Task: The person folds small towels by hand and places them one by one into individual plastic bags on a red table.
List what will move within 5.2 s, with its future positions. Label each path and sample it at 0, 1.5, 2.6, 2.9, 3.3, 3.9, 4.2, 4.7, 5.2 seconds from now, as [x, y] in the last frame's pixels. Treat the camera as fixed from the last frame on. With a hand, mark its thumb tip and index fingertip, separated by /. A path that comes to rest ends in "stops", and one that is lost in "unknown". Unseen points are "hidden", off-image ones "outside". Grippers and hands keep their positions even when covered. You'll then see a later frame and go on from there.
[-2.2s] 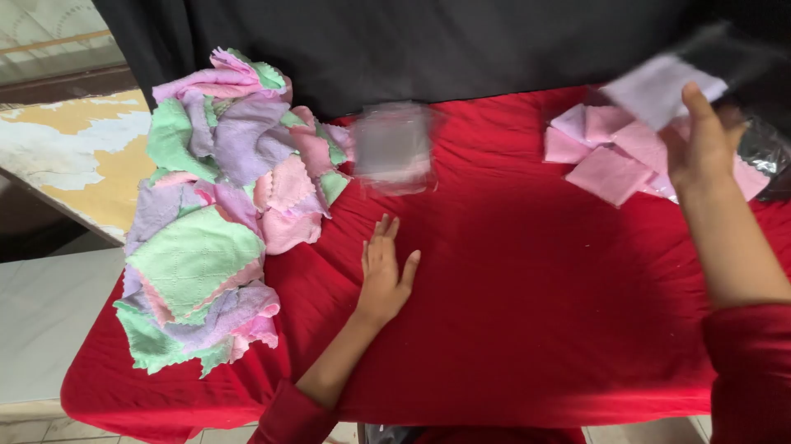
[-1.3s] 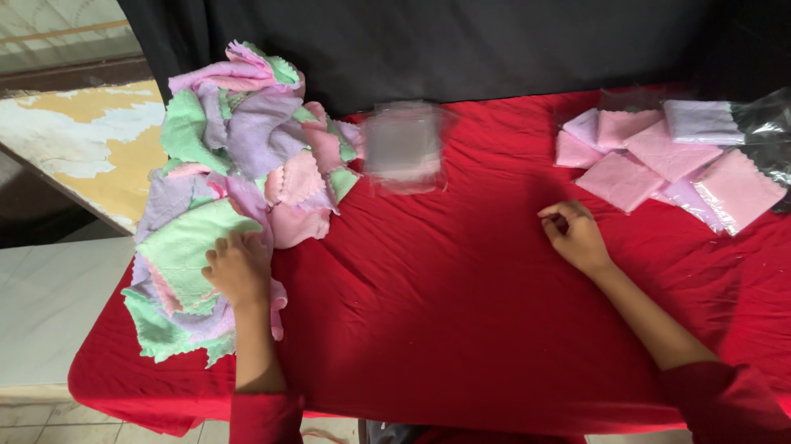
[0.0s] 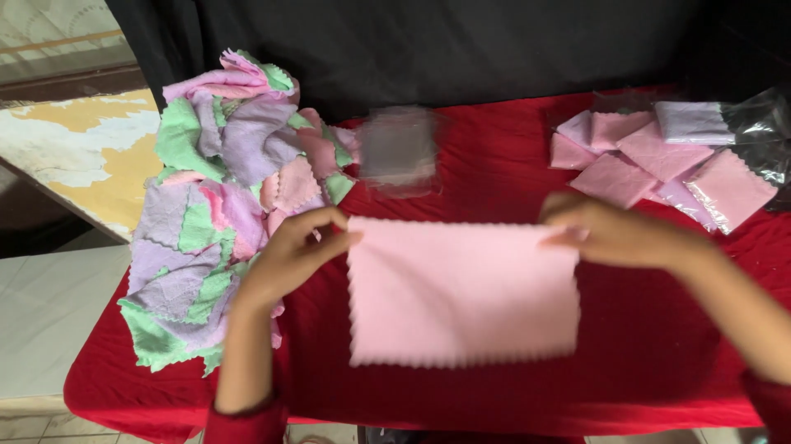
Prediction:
green and pink towel: [462, 292] [466, 273] [472, 277] [481, 275] [485, 279] [491, 276] [493, 274] [493, 275] [465, 266]
left hand: [357, 236]/[348, 249] [468, 270]/[444, 233] [427, 279]/[423, 280] [453, 267]/[454, 259] [463, 276]/[447, 239] [434, 249]/[445, 230] [446, 249]/[443, 226] [474, 269]/[456, 230] [438, 239]/[441, 229]
right hand: [541, 247]/[552, 255] [465, 274]/[471, 235] [483, 247]/[470, 243] [461, 268]/[461, 249] [460, 259]/[453, 249] [407, 334]/[412, 280] [426, 385]/[421, 323] [560, 315]/[582, 310] [466, 304]/[456, 296]

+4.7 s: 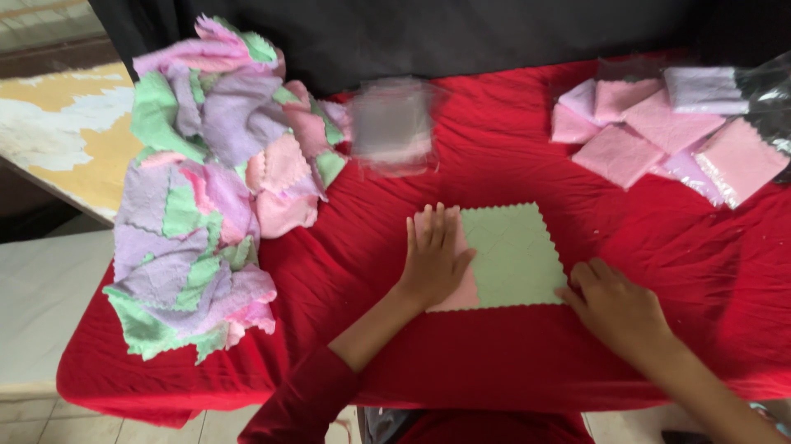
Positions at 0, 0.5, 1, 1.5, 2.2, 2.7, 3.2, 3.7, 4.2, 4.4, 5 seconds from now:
green and pink towel: [492, 257] [462, 249] [452, 255] [455, 262] [453, 260] [456, 269] [453, 265] stops
left hand: [472, 250]/[454, 209] [434, 220]/[438, 209] [421, 227]/[419, 222] [444, 255]/[440, 222] [459, 300]/[457, 270] [443, 309]/[441, 308] [434, 271]/[433, 261] [433, 253]/[420, 252] [462, 268]/[450, 233] [466, 274]/[438, 234] [399, 178]/[389, 150]
right hand: [560, 295]/[583, 290] [464, 286]/[454, 278] [417, 300]/[427, 302] [440, 251]/[442, 214] [479, 325]/[470, 259] [486, 340]/[461, 285] [463, 258]/[460, 258] [463, 246]/[457, 210] [439, 277]/[434, 241] [448, 278]/[452, 237] [506, 230]/[487, 220]

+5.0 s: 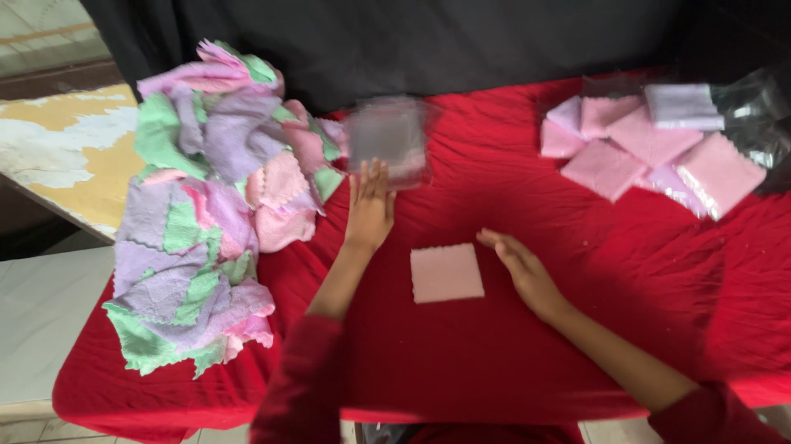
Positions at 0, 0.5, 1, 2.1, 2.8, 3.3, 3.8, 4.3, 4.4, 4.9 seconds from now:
green and pink towel: [446, 273] [446, 273] [446, 273] [446, 273] [472, 261] [516, 157] [469, 207] [473, 220] [474, 219] [479, 227]
clear plastic bag: [388, 141] [388, 141] [489, 201] [395, 223] [449, 259] [465, 269] [469, 274] [462, 279] stops
left hand: [394, 193]/[384, 165] [386, 176]/[388, 169] [496, 261]/[483, 249] [356, 201]/[384, 182] [428, 237]/[444, 232] [462, 254]/[462, 246] [461, 246]/[463, 241] [445, 233]/[458, 232] [448, 236]/[458, 231] [443, 232]/[455, 233]
right hand: [498, 242]/[480, 232] [498, 239]/[479, 237] [500, 193]/[495, 185] [462, 218]/[454, 214] [469, 256]/[461, 229] [524, 164]/[534, 138] [476, 213]/[480, 175] [484, 226]/[483, 186] [479, 223]/[483, 179] [475, 231]/[477, 177]

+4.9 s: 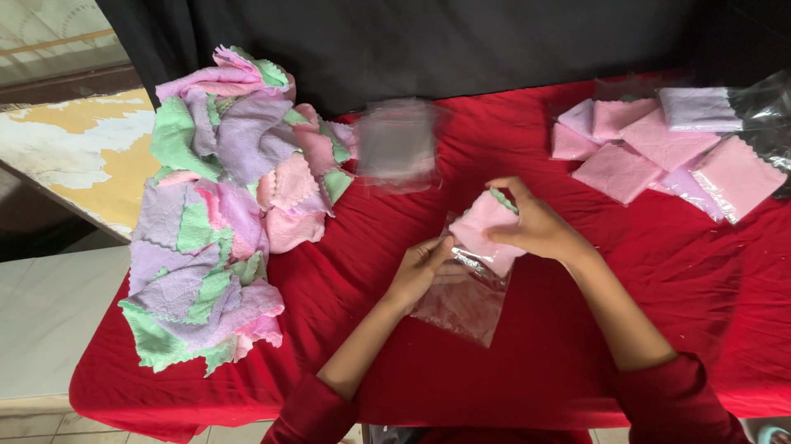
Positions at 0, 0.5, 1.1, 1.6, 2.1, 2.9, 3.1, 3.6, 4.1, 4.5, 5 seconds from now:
green and pink towel: [487, 232] [484, 251] [489, 237] [484, 228] [491, 233] [490, 260] [484, 277] [461, 244] [464, 232] [463, 235] [464, 252]
clear plastic bag: [465, 284] [466, 293] [470, 275] [474, 256] [480, 250] [484, 257] [483, 265] [458, 223] [461, 215] [460, 219] [461, 238]
left hand: [451, 236]/[463, 238] [470, 256]/[471, 248] [478, 255]/[477, 230] [483, 234]/[479, 222] [488, 235]/[485, 216] [498, 247]/[500, 214] [502, 257]/[504, 221] [444, 206]/[442, 181] [440, 211]/[432, 195] [436, 211]/[425, 197] [440, 219]/[423, 205]
right hand: [483, 236]/[485, 181] [473, 247]/[463, 215] [493, 230]/[488, 208] [498, 221]/[502, 208] [500, 231]/[505, 217] [503, 250]/[501, 248] [497, 268]/[492, 264] [493, 221]/[497, 167] [483, 207]/[481, 190] [483, 210]/[483, 204] [480, 212]/[482, 214]

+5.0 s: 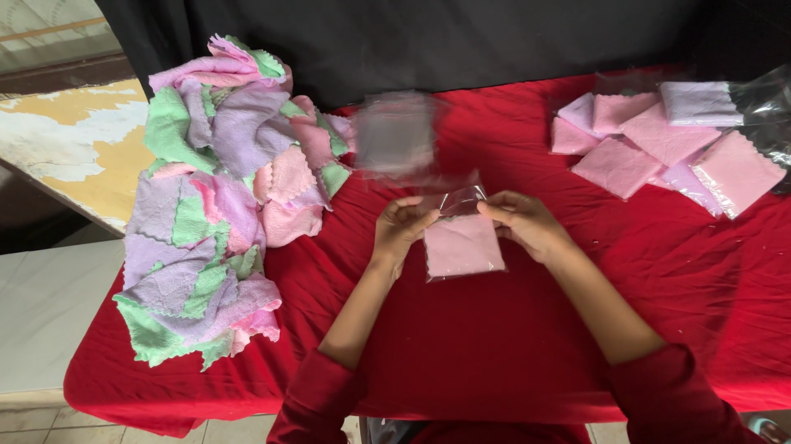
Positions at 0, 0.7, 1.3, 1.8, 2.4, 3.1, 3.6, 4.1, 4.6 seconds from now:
green and pink towel: [462, 245] [452, 246] [451, 240] [593, 87] [599, 85] stops
clear plastic bag: [460, 231] [451, 231] [449, 229] [601, 81] stops
lavender and pink towel: [251, 306] [251, 306] [251, 306] [251, 306] [251, 306] [358, 259] [453, 290] [458, 202] [457, 262]
left hand: [438, 212]/[421, 199] [471, 256]/[445, 216] [421, 215]/[427, 201] [414, 212]/[410, 196] [287, 254]/[293, 257] [358, 212]/[356, 215] [402, 288]/[412, 251] [365, 191]/[386, 170] [394, 303]/[392, 281]
right hand: [478, 205]/[480, 208] [445, 242]/[456, 210] [471, 229]/[483, 195] [618, 74]/[616, 82] [495, 212]/[492, 200] [452, 231]/[444, 210] [492, 251]/[477, 254] [536, 165]/[531, 159] [510, 300]/[513, 299]

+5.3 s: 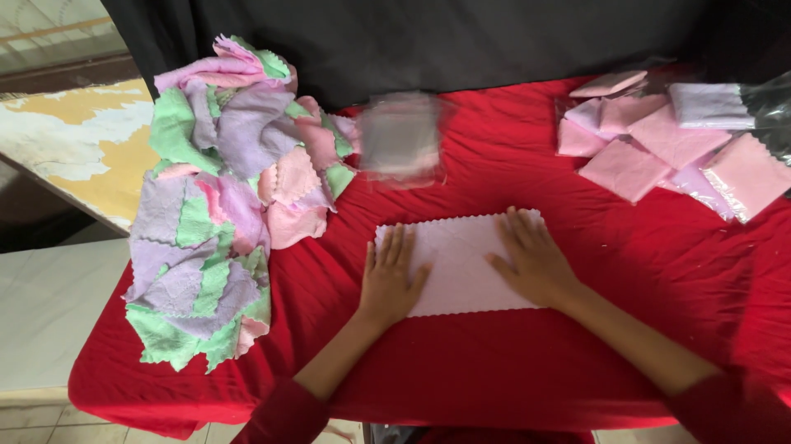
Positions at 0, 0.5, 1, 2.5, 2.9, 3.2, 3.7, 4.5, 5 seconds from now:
lavender and pink towel: [463, 263] [468, 263] [484, 262] [469, 262] [454, 256] [452, 256] [455, 266] [455, 264] [455, 293]
left hand: [429, 265]/[411, 231] [380, 294]/[363, 290] [474, 264]/[460, 262] [433, 215]/[433, 215] [429, 232]/[426, 227] [426, 243]/[417, 217] [441, 265]/[432, 229] [441, 315]/[436, 301] [442, 334]/[442, 309]
right hand: [489, 260]/[497, 222] [538, 235]/[541, 207] [472, 232]/[461, 231] [490, 263]/[480, 249] [433, 292]/[425, 301] [419, 290]/[422, 274] [442, 263]/[453, 221] [499, 325]/[482, 267] [480, 318]/[461, 301]

